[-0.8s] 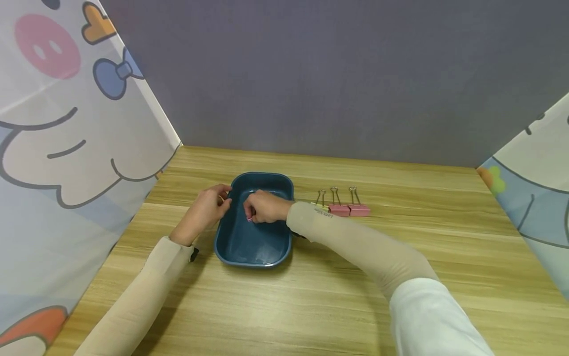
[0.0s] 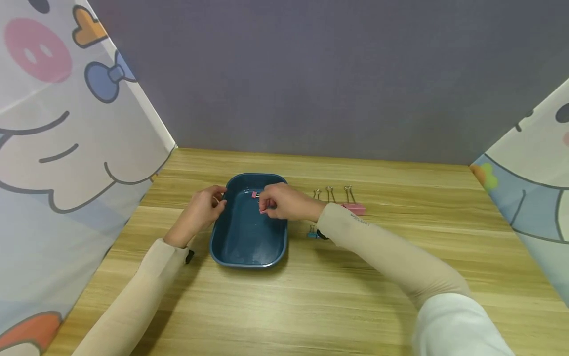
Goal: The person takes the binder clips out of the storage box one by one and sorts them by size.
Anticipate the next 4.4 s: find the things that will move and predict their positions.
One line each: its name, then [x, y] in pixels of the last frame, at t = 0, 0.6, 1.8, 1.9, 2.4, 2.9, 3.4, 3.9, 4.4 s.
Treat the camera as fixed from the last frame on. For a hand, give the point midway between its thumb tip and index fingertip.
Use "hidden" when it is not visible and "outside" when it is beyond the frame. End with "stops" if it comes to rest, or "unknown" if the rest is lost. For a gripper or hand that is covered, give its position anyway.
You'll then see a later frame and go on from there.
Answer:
small pink binder clip: [262, 212] [284, 211] [324, 214] [328, 214] [347, 218] [347, 230] [345, 237] stops
right hand: [262, 214] [285, 214] [325, 220] [330, 220] [350, 222] [351, 236] [348, 243] [347, 244] [342, 233]

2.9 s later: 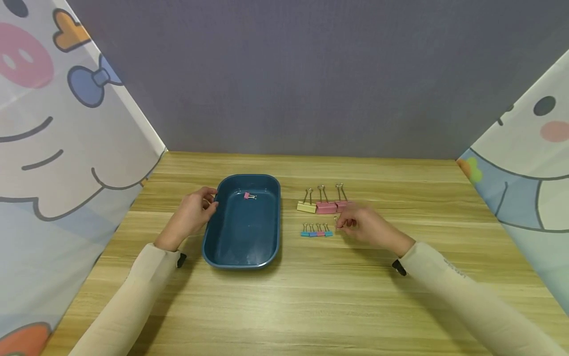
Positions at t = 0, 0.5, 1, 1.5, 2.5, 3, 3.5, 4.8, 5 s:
right hand: [342, 233] [340, 240] [339, 241] [334, 230] [279, 208] [260, 199] [242, 194] [238, 201] [238, 202]

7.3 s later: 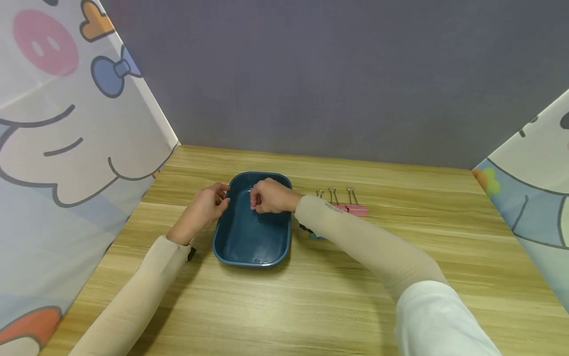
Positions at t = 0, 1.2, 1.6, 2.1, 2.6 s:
small pink binder clip: [253, 208] [310, 195] [322, 202] [351, 222] hidden
right hand: [252, 210] [312, 200] [326, 208] [355, 227] unknown

